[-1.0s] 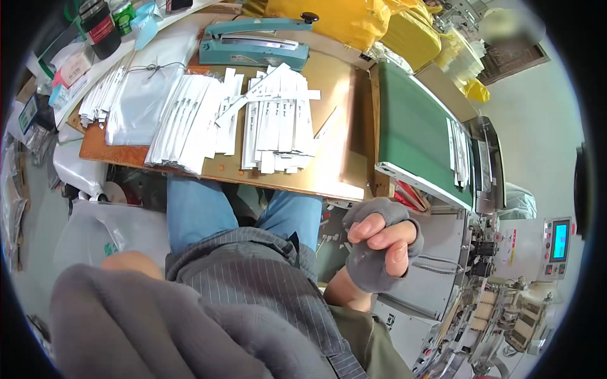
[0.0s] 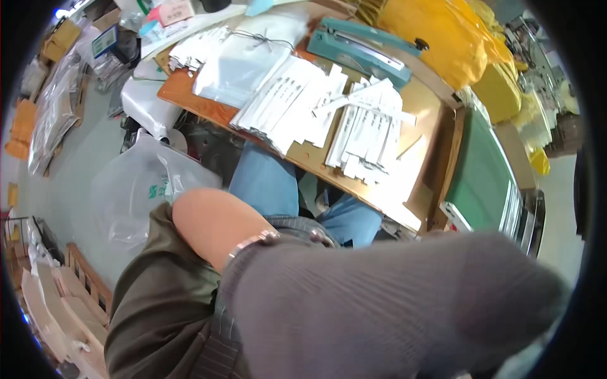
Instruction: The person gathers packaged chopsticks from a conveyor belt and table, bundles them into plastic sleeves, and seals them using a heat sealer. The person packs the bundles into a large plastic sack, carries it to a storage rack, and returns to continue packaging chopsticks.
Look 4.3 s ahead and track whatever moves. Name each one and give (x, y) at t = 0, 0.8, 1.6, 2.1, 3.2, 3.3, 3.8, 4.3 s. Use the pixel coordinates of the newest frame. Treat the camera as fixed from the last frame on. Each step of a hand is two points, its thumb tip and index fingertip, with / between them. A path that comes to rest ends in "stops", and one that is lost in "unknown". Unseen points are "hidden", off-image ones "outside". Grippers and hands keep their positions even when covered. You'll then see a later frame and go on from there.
bunch of white paper-wrapped chopsticks: (366, 130) (366, 130) (359, 126) (400, 110) (327, 195) (324, 194) (329, 201) (340, 201)
clear plastic sleeve: hidden hidden hidden hidden (241, 67) (242, 70) (322, 111) (389, 113)
left hand: (492, 298)/(523, 294) (490, 9)/(476, 4) (375, 97)/(367, 116) (400, 120)/(402, 75) (244, 75)/(235, 72) (237, 69)/(233, 70) (297, 83)/(305, 99) (346, 162)/(336, 166)
right hand: (440, 280)/(428, 268) (484, 222)/(471, 217) (381, 109)/(369, 111) (401, 121)/(427, 94) (350, 127)/(337, 125) (346, 126)/(331, 117) (362, 133)/(347, 125) (393, 169)/(355, 153)

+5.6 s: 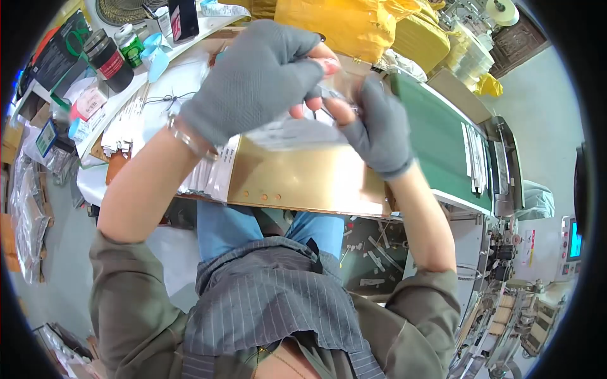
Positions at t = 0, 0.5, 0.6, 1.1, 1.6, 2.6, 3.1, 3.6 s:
bunch of white paper-wrapped chopsticks: (296, 131) (267, 123) (265, 104) (263, 98) (273, 112) (80, 274) hidden hidden
clear plastic sleeve: (308, 118) (270, 115) (266, 96) (264, 93) (275, 105) (73, 272) hidden hidden
sealed pack of wrapped chopsticks: (211, 171) (211, 171) (211, 171) (211, 171) (211, 171) (86, 193) hidden hidden
large translucent plastic sack: (171, 261) (171, 261) (171, 261) (171, 261) (171, 261) (171, 261) (140, 282) (114, 267)
left hand: (326, 68)/(325, 66) (272, 95)/(271, 96) (267, 82)/(267, 90) (266, 80)/(263, 82) (272, 103)/(267, 99) (105, 311)/(106, 324) (116, 333)/(127, 338) (82, 296)/(81, 287)
right hand: (346, 98)/(363, 88) (311, 26)/(321, 33) (295, 13)/(307, 19) (301, 44)/(307, 49) (281, 120)/(290, 104) (84, 277)/(71, 244) (142, 246)/(137, 242) (148, 220)/(143, 199)

